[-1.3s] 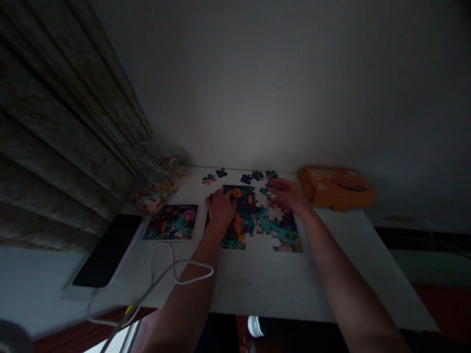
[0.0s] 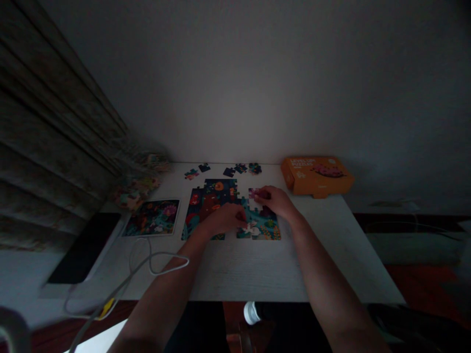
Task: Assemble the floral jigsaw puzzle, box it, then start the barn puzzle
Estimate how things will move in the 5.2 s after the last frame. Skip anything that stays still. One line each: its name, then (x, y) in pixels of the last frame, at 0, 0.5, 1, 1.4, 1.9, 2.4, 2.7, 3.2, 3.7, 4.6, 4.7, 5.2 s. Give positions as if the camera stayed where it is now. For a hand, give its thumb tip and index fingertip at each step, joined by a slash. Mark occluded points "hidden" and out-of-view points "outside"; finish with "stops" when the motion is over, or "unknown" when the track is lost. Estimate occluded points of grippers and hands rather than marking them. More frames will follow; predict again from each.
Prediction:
pink and teal puzzle piece: (191, 175) (191, 175) (191, 175) (191, 175) (191, 175) (191, 175) (191, 175) (194, 173) (193, 172) (243, 183) (246, 184) (261, 188)
left hand: (245, 226)/(244, 225) (246, 227)/(246, 224) (250, 224)/(247, 219) (248, 225)/(247, 222) (254, 231)/(252, 209) (254, 231)/(251, 205) (221, 190)/(222, 183) (195, 176)/(194, 172) (193, 176)/(192, 170) (237, 186)/(230, 184) (240, 188)/(234, 187) (238, 197)/(237, 193)
right hand: (255, 198)/(257, 196) (255, 198)/(257, 195) (255, 197)/(257, 195) (255, 197)/(257, 196) (254, 197)/(257, 196) (254, 196)/(257, 195) (255, 196)/(257, 195) (257, 194)/(258, 195) (257, 192)/(258, 193) (256, 188)/(255, 187) (253, 190)/(252, 188) (259, 189)/(261, 186)

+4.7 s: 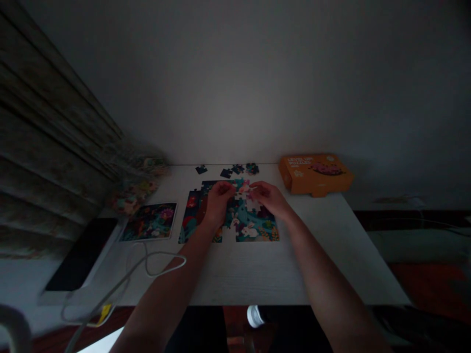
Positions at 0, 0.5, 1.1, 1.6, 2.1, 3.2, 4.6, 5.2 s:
pink and teal puzzle piece: (242, 185) (257, 188) (251, 197) (249, 198) (247, 202) (251, 205) stops
left hand: (236, 190)/(229, 188) (235, 198)/(234, 194) (234, 203)/(237, 199) (237, 203)/(240, 199) (247, 205)/(250, 190) (266, 224)/(264, 206) (243, 203)/(245, 195) (243, 203)/(243, 193)
right hand: (249, 191)/(248, 189) (256, 190)/(258, 187) (251, 201)/(250, 199) (251, 195)/(252, 195) (251, 194)/(251, 195) (263, 191)/(261, 186) (250, 203)/(252, 190) (258, 191)/(264, 192)

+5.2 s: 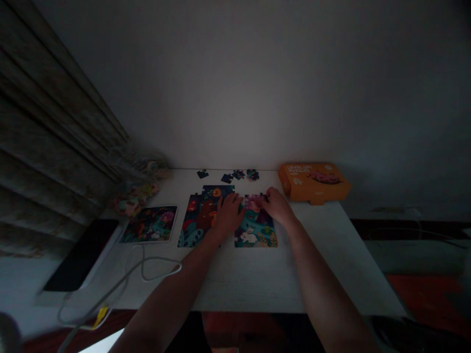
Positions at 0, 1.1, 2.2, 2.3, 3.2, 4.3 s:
teal patterned puzzle piece: (252, 175) (255, 180) (269, 186) (270, 186) (264, 189) (245, 198)
left hand: (243, 208)/(243, 199) (254, 187)/(254, 173) (244, 216)/(240, 198) (247, 221)/(242, 201) (254, 231)/(257, 212) (242, 208)/(244, 194)
right hand: (258, 197)/(264, 198) (263, 189)/(264, 197) (267, 186)/(271, 183) (267, 186)/(272, 181) (260, 189)/(267, 184) (251, 197)/(251, 190)

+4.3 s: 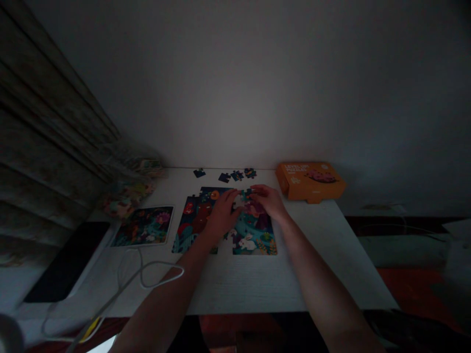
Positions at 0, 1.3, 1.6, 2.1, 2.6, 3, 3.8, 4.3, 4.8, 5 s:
navy and purple puzzle piece: (237, 176) (237, 176) (237, 176) (237, 176) (237, 175) (242, 175) (255, 188) (254, 188) (254, 190) (251, 191)
left hand: (241, 207)/(243, 193) (252, 220)/(245, 202) (256, 220)/(248, 203) (246, 213)/(246, 207) (243, 213)/(244, 210) (243, 212)/(246, 209) (248, 213)/(248, 209) stops
right hand: (250, 195)/(250, 189) (259, 193)/(259, 193) (254, 200)/(255, 197) (257, 194)/(257, 193) (235, 181)/(235, 172) (240, 181)/(242, 167) (255, 189)/(257, 184) (257, 186)/(262, 179) (252, 190)/(252, 184) (249, 191)/(249, 187)

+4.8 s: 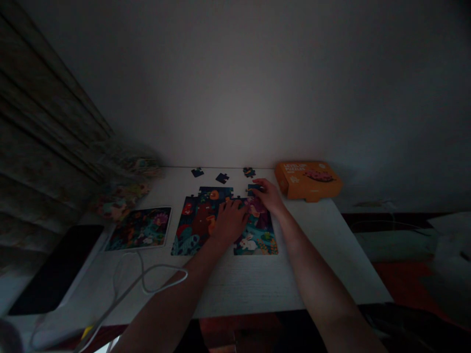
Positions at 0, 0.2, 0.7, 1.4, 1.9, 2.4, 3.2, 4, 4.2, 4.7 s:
dark puzzle piece with orange streak: (249, 172) (249, 172) (249, 172) (249, 172) (249, 172) (251, 173) (257, 176) (243, 190) (238, 191) (236, 193)
left hand: (248, 214)/(248, 210) (248, 214)/(248, 210) (248, 215)/(248, 210) (247, 214)/(248, 209) (251, 184)/(257, 175) (250, 177)/(252, 176) (254, 179)/(253, 175) (224, 192)/(225, 187) stops
right hand: (251, 190)/(251, 184) (248, 191)/(249, 187) (246, 193)/(247, 190) (249, 194)/(251, 187) (262, 182)/(263, 185) (263, 182)/(266, 185) (260, 181)/(260, 176) (247, 189)/(244, 185) (241, 189)/(237, 185) (240, 195)/(236, 188)

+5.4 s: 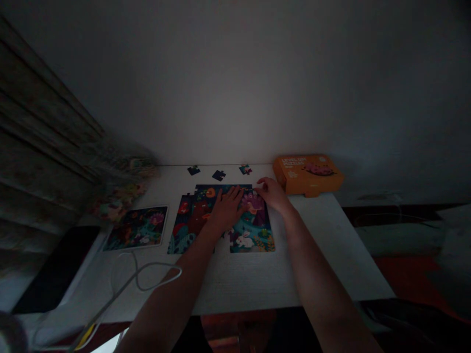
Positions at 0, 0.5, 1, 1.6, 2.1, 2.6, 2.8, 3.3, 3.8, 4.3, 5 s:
navy corner puzzle piece: (219, 176) (219, 176) (220, 175) (209, 172) (185, 187) (187, 191) (188, 191) (187, 190) (187, 190) (187, 190) hidden
green and pink puzzle piece: (245, 170) (245, 170) (245, 170) (245, 170) (245, 170) (245, 170) (245, 170) (245, 170) (245, 170) (251, 174) (262, 182)
left hand: (247, 206)/(247, 192) (244, 202)/(245, 190) (223, 179)/(218, 170) (209, 173)/(205, 162) (188, 189)/(189, 184) (188, 189)/(196, 186) (191, 190)/(198, 187) (204, 200)/(199, 190) (202, 200)/(199, 192) (203, 198)/(199, 193) (205, 195)/(198, 189)
right hand: (256, 189)/(255, 185) (256, 189)/(259, 191) (256, 182)/(265, 191) (251, 186)/(254, 189) (247, 191)/(248, 190) (244, 194)/(244, 188) (245, 194)/(245, 188) (244, 186)/(245, 184) (240, 173)/(249, 169) unknown

